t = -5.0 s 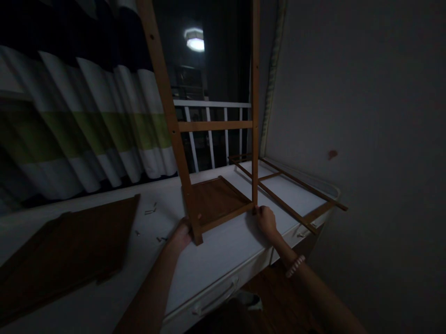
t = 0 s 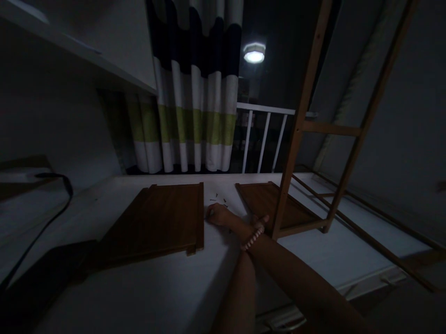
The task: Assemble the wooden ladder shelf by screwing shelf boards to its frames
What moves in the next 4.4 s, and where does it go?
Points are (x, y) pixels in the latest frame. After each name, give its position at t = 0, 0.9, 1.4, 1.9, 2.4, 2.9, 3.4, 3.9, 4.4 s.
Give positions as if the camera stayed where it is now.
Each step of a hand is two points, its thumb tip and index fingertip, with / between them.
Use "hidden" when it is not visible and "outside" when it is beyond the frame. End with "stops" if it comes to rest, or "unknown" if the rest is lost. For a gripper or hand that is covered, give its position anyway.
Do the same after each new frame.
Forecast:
small metal screw: (207, 216) (286, 249) (318, 235) (328, 248) (329, 249) (334, 228) (332, 224) stops
right hand: (210, 220)/(206, 219) (284, 256)/(276, 255) (319, 243)/(314, 235) (345, 234)/(336, 236) (333, 255)/(328, 254) (337, 226)/(336, 228) (331, 222)/(335, 225) (328, 222)/(333, 223) (332, 221)/(334, 225)

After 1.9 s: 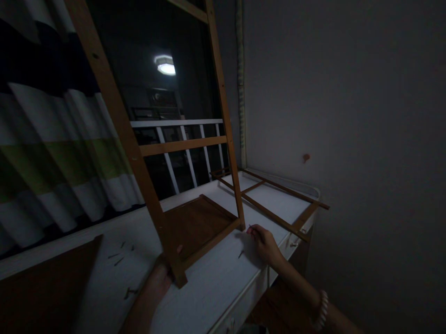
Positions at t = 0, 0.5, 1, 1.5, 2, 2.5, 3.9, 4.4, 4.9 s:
small metal screw: (241, 253) (244, 252) (248, 227) (245, 224) stops
right hand: (252, 232)/(247, 236) (247, 257)/(245, 257) (250, 224)/(250, 226) (244, 222)/(248, 224) (241, 224)/(246, 223) (243, 223)/(247, 225) (245, 224)/(248, 226) (245, 225)/(243, 221) (244, 223)/(247, 226)

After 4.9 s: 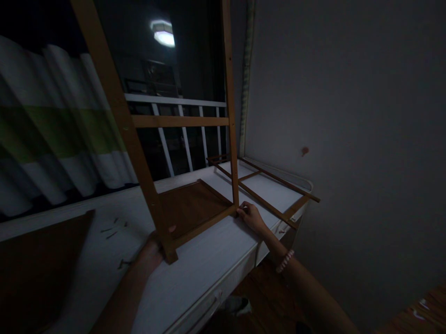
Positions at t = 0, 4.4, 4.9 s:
wooden ladder side frame: (182, 122) (152, 123) (152, 122)
wooden shelf board: (194, 206) (178, 217) (178, 217)
metal hex key: (242, 209) (229, 227) (230, 227)
left hand: (177, 228)/(178, 223) (150, 247)/(154, 244) unknown
right hand: (237, 209)/(240, 212) (234, 237)/(230, 233) (234, 238)/(231, 231)

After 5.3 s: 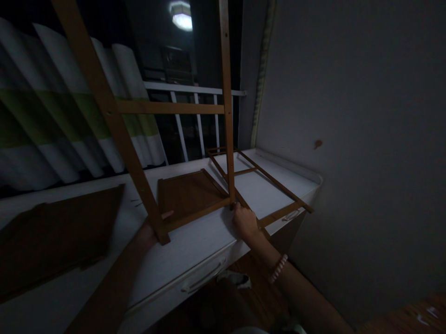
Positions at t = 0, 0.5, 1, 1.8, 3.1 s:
wooden ladder side frame: (171, 108) (174, 108) (176, 110) (178, 108) (181, 110)

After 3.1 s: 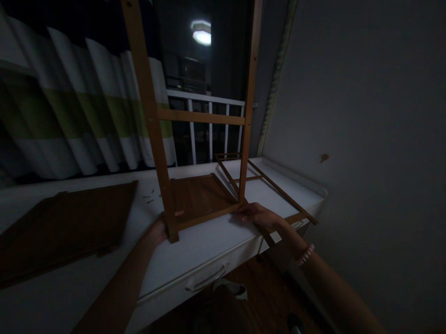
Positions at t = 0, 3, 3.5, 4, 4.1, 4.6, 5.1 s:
wooden ladder side frame: (202, 118) (207, 129) (200, 122) stops
right hand: (242, 220)/(238, 214) (241, 216)/(237, 217) (248, 217)/(244, 215) (247, 226)/(244, 227) (246, 226)/(245, 229) (251, 219)/(246, 216) (251, 220)/(249, 220)

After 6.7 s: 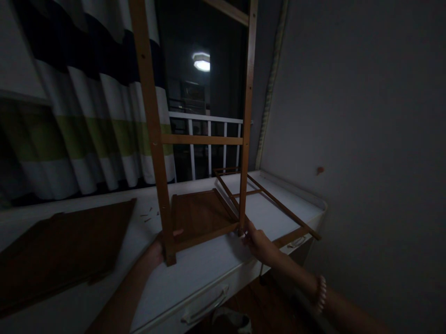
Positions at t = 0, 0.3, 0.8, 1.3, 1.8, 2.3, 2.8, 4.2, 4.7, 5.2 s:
right hand: (246, 241)/(242, 234) (250, 232)/(251, 230) (251, 235)/(251, 239) (248, 242)/(244, 237) (248, 237)/(245, 239) (248, 249)/(241, 237) (248, 238)/(247, 234) (251, 238)/(251, 238) (250, 240)/(248, 244) (243, 234)/(245, 231)

